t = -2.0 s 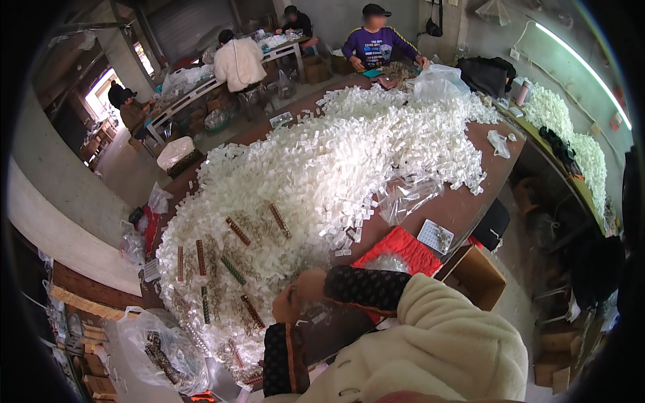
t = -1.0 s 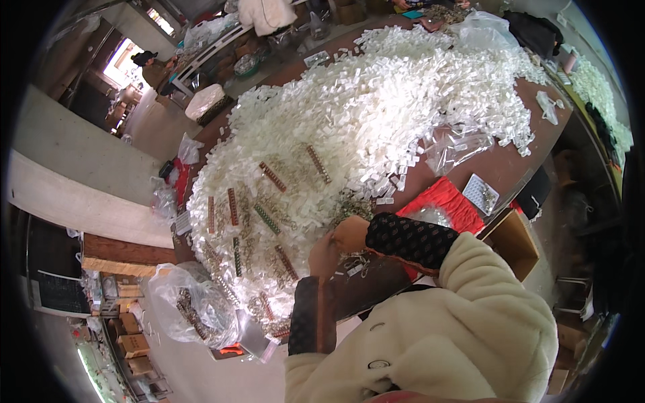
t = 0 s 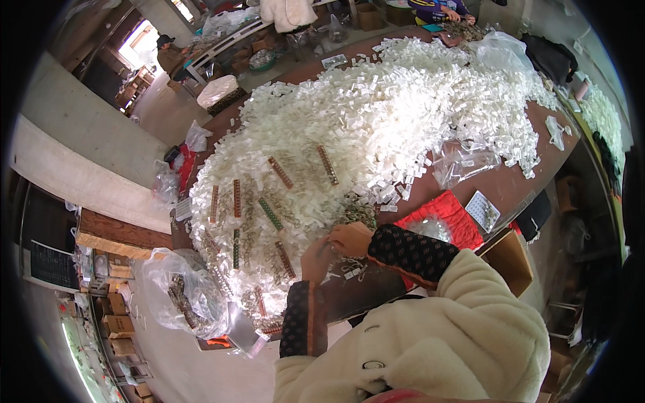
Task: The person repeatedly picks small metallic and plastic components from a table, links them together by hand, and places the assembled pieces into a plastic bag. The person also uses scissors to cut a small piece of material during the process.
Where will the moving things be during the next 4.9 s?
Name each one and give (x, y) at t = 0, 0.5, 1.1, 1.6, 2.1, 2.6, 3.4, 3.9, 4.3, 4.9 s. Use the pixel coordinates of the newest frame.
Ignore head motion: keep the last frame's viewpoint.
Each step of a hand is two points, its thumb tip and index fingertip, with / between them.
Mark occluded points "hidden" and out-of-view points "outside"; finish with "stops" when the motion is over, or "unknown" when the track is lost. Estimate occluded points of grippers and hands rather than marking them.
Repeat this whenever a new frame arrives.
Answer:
right hand: (334, 243)/(334, 242) (339, 252)/(345, 250) (340, 244)/(346, 242) (345, 243)/(351, 241) (343, 243)/(346, 240) (344, 242)/(348, 238) (340, 245)/(343, 243) (339, 239)/(344, 237) stops

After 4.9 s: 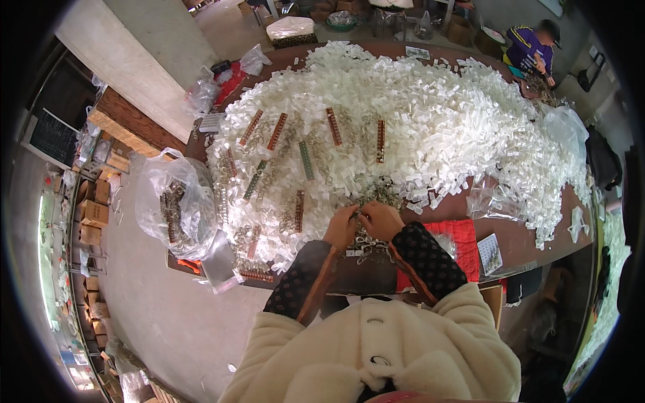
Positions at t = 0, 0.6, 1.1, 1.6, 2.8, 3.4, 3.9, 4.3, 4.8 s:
left hand: (356, 221)/(356, 206) (362, 222)/(361, 212) (360, 219)/(358, 200) (353, 220)/(356, 209) (351, 217)/(355, 203) (348, 215)/(350, 201) (350, 221)/(349, 223) stops

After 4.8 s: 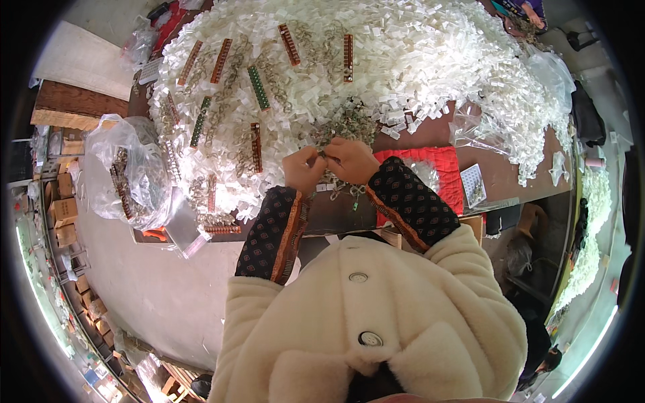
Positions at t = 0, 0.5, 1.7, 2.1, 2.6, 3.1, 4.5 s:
orange-handled pliers: (153, 234) (153, 234) (153, 234) (153, 234) (153, 234) (148, 229) (158, 279)
small metal keychain clasp: (321, 153) (324, 153) (331, 149) (276, 190) (225, 231) hidden hidden
left hand: (320, 157)/(317, 159) (322, 159)/(320, 161) (325, 155)/(325, 147) (310, 176)/(310, 165) (219, 236)/(218, 229) (198, 293)/(198, 288) (157, 290)/(156, 283)
right hand: (329, 161)/(333, 158) (332, 163)/(336, 160) (331, 153)/(333, 153) (316, 177)/(307, 166) (215, 221)/(214, 217) (167, 234)/(163, 227) (175, 293)/(180, 290)

